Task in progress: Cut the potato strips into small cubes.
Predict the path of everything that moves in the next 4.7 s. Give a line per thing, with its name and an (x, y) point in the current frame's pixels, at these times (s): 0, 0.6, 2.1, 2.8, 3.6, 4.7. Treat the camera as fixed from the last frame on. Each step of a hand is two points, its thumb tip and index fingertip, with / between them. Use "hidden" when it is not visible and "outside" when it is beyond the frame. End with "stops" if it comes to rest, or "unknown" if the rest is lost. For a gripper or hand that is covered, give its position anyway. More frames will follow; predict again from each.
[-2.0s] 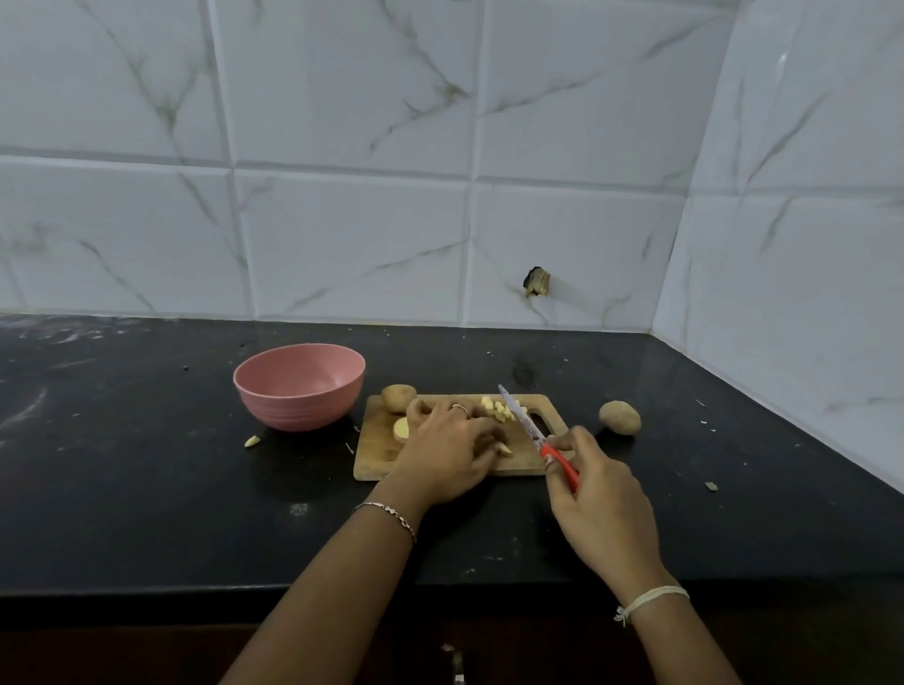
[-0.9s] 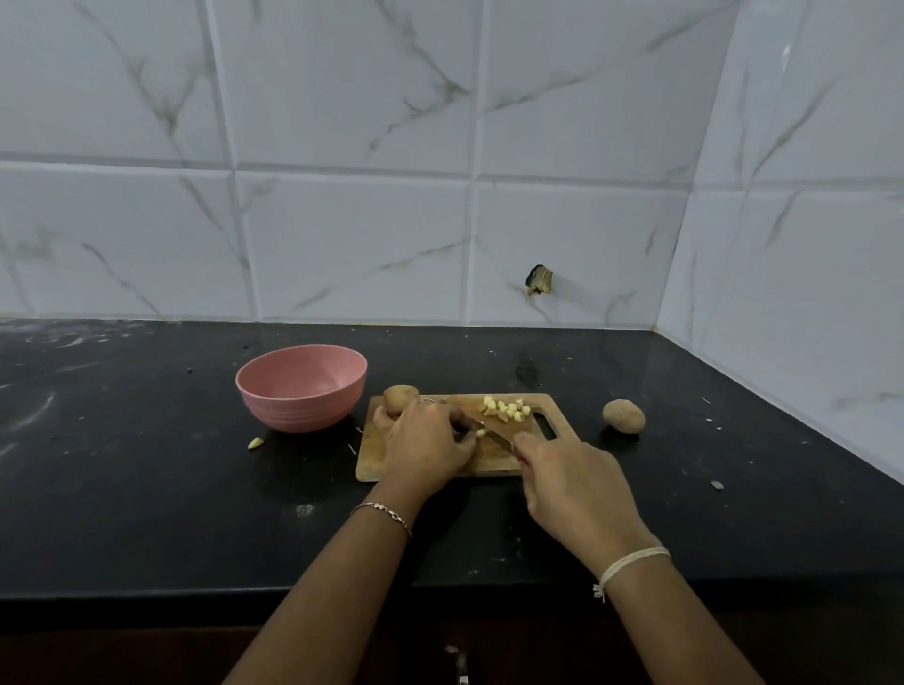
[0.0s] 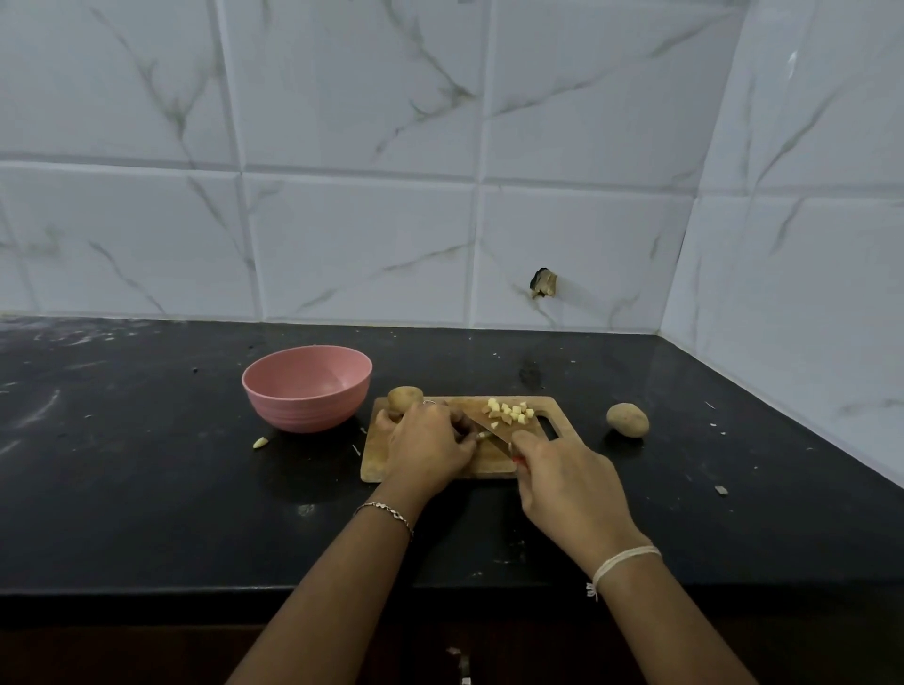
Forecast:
red-handled knife: (506, 446) (507, 466) (517, 432) (522, 466) (506, 461) (507, 458)
potato strip: hidden (447, 443) (455, 429) (483, 441) (480, 440) (471, 439)
left hand: (478, 432)/(471, 438) (415, 405)/(434, 402) (455, 409)/(442, 406) (473, 434)/(467, 432) (471, 429)/(462, 439) (467, 432)/(457, 438)
right hand: (517, 451)/(506, 447) (514, 475)/(505, 464) (523, 441)/(521, 428) (524, 474)/(515, 457) (509, 487)/(496, 466) (509, 482)/(501, 464)

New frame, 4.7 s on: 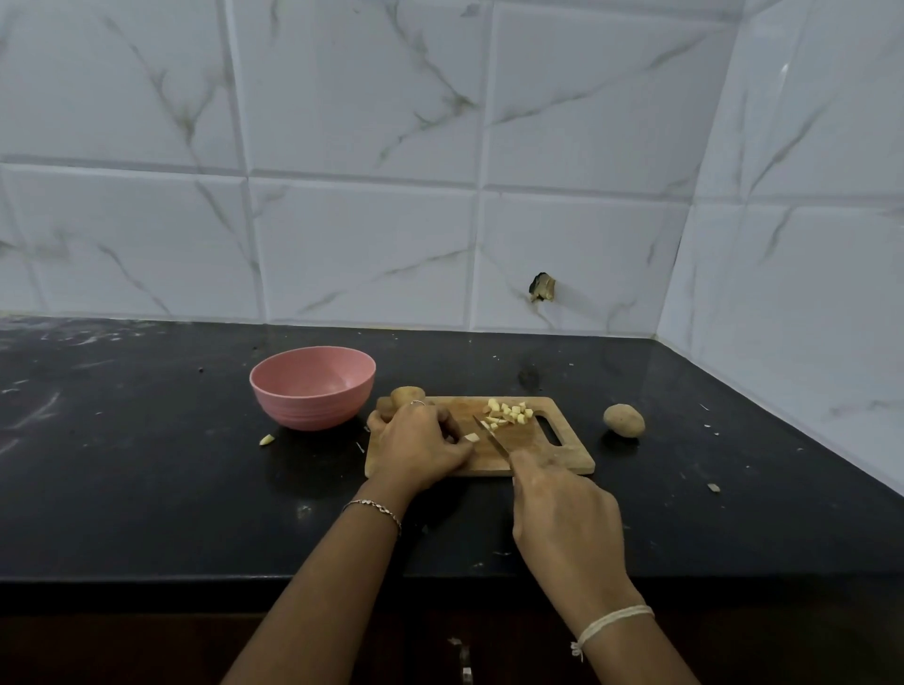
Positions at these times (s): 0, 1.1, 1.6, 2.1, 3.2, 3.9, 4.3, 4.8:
red-handled knife: (507, 455) (507, 462) (507, 437) (520, 412) (517, 454) (508, 452) (504, 449) (495, 452)
potato strip: (442, 440) (442, 440) (442, 440) (426, 424) (473, 432) stops
left hand: (468, 431)/(458, 437) (442, 412)/(449, 417) (427, 414)/(438, 405) (439, 420)/(433, 407) (471, 424)/(464, 427) (470, 424)/(466, 423) (473, 421)/(460, 425) (464, 420)/(458, 422)
right hand: (510, 477)/(502, 461) (509, 478)/(502, 449) (515, 441)/(507, 434) (535, 425)/(533, 411) (523, 461)/(512, 433) (514, 468)/(503, 458) (511, 473)/(500, 454) (498, 473)/(486, 453)

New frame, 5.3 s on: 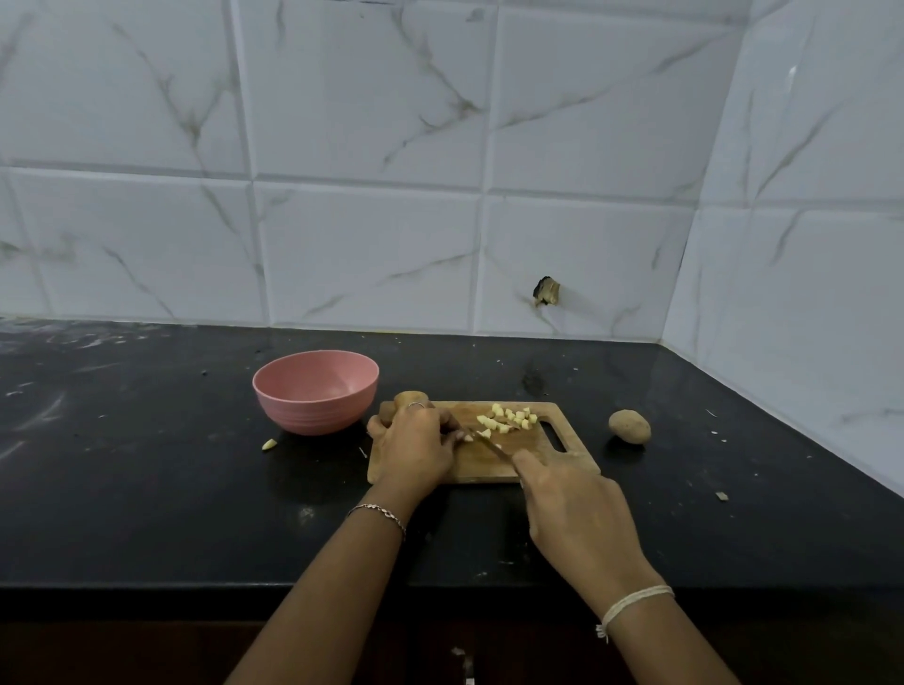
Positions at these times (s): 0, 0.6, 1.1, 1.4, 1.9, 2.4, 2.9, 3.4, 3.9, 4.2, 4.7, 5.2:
red-handled knife: (507, 456) (506, 440) (503, 443) (503, 448) (500, 463) (477, 442) (498, 465) (488, 461) (470, 447) (465, 444) (492, 461) (473, 458)
round potato slice: hidden (425, 429) (425, 432) (461, 436) (460, 436) (461, 436) (459, 436) (457, 435) stops
left hand: (461, 423)/(458, 427) (416, 423)/(408, 415) (433, 429)/(415, 422) (474, 439)/(447, 427) (470, 435)/(452, 424) (469, 434)/(452, 437) (471, 436)/(449, 430) (462, 446)/(447, 441) (459, 441)/(443, 440) (465, 440)/(449, 439) (466, 444)/(450, 441) (449, 437)/(442, 435)
right hand: (518, 480)/(505, 459) (523, 462)/(509, 445) (509, 455)/(505, 441) (508, 458)/(503, 442) (500, 473)/(494, 458) (487, 467)/(469, 440) (501, 488)/(489, 452) (493, 478)/(480, 442) (479, 475)/(460, 444) (474, 467)/(456, 438) (502, 471)/(484, 453) (477, 468)/(464, 445)

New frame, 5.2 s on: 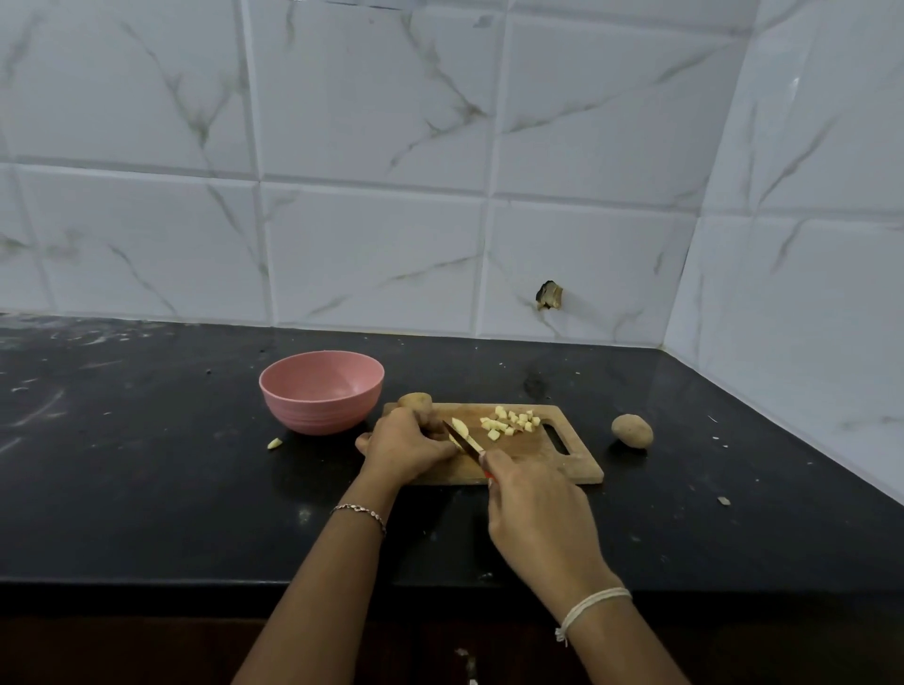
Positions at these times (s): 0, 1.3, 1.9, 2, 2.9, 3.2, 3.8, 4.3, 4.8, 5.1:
red-handled knife: (479, 459) (499, 474) (485, 458) (475, 461) (521, 447) (524, 450) (521, 464) (513, 469) (501, 462) (506, 460)
left hand: (453, 439)/(447, 436) (451, 436)/(439, 436) (425, 424)/(430, 409) (422, 425)/(430, 408) (459, 439)/(449, 407) (455, 430)/(438, 415) (472, 433)/(464, 429) (465, 431)/(466, 428) (465, 432)/(461, 430) (462, 429)/(452, 434)
right hand: (484, 469)/(470, 447) (503, 484)/(489, 453) (490, 468)/(479, 440) (479, 468)/(473, 447) (524, 460)/(522, 441) (528, 464)/(527, 443) (526, 478)/(524, 456) (516, 483)/(509, 461) (505, 486)/(496, 465) (511, 480)/(501, 454)

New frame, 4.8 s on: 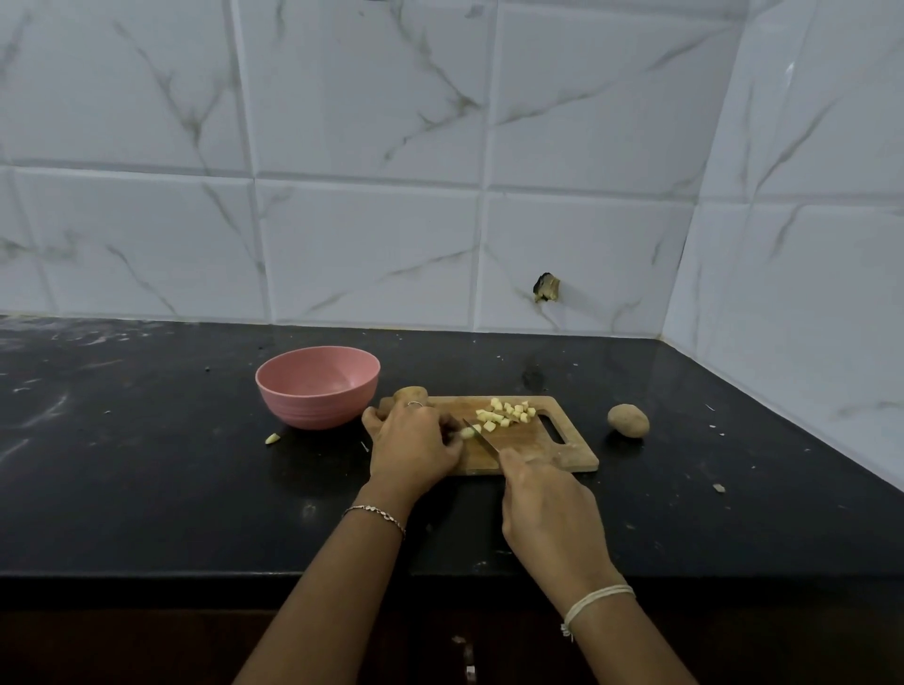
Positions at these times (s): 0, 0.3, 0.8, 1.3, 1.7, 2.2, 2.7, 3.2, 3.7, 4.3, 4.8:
left hand: (461, 424)/(457, 423) (458, 422)/(449, 427) (464, 418)/(453, 419) (466, 418)/(458, 416) (460, 422)/(449, 424) (460, 418)/(448, 421) (460, 419)/(452, 422) (453, 422)/(447, 424) (455, 418)/(449, 424) (440, 409)/(442, 409) (415, 404)/(421, 392)
right hand: (500, 476)/(491, 456) (506, 471)/(496, 445) (502, 463)/(496, 444) (496, 465)/(489, 450) (502, 464)/(493, 446) (491, 465)/(486, 448) (493, 462)/(485, 447) (485, 462)/(482, 453) (485, 459)/(480, 453) (509, 467)/(504, 458) (510, 440)/(500, 428)

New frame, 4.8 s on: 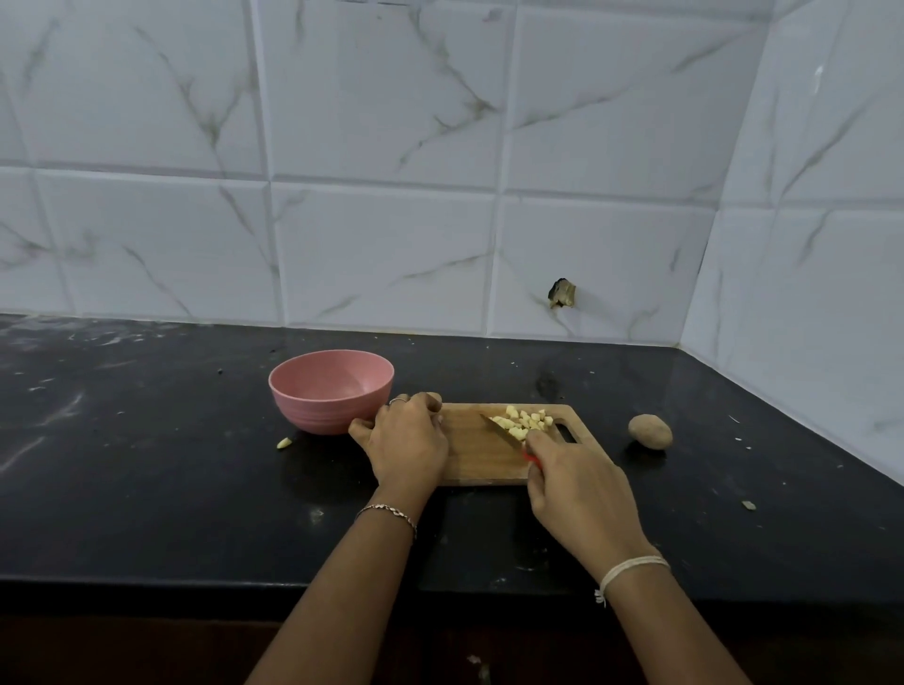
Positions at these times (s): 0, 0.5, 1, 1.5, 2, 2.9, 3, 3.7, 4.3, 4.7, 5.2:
red-handled knife: (521, 446) (549, 428) (553, 432) (554, 435) (553, 429) (537, 409) (537, 410) (535, 416) (526, 459) (522, 464) (514, 462)
potato strip: hidden hidden hidden (429, 436) (429, 436) hidden hidden (448, 440) (489, 439) stops
left hand: (429, 410)/(436, 398) (429, 416)/(437, 402) (438, 426)/(429, 417) (519, 444)/(544, 404) (511, 419)/(512, 391) (440, 438)/(427, 435) (442, 437)/(429, 434) (450, 440)/(431, 430) (479, 430)/(472, 428) stops
right hand: (528, 450)/(518, 437) (551, 452)/(558, 438) (559, 443)/(560, 441) (560, 437)/(555, 439) (560, 435)/(561, 430) (549, 427)/(546, 435) (549, 429)/(547, 435) (547, 437)/(546, 429) (533, 481)/(524, 435) (536, 480)/(523, 435) (528, 489)/(515, 436)

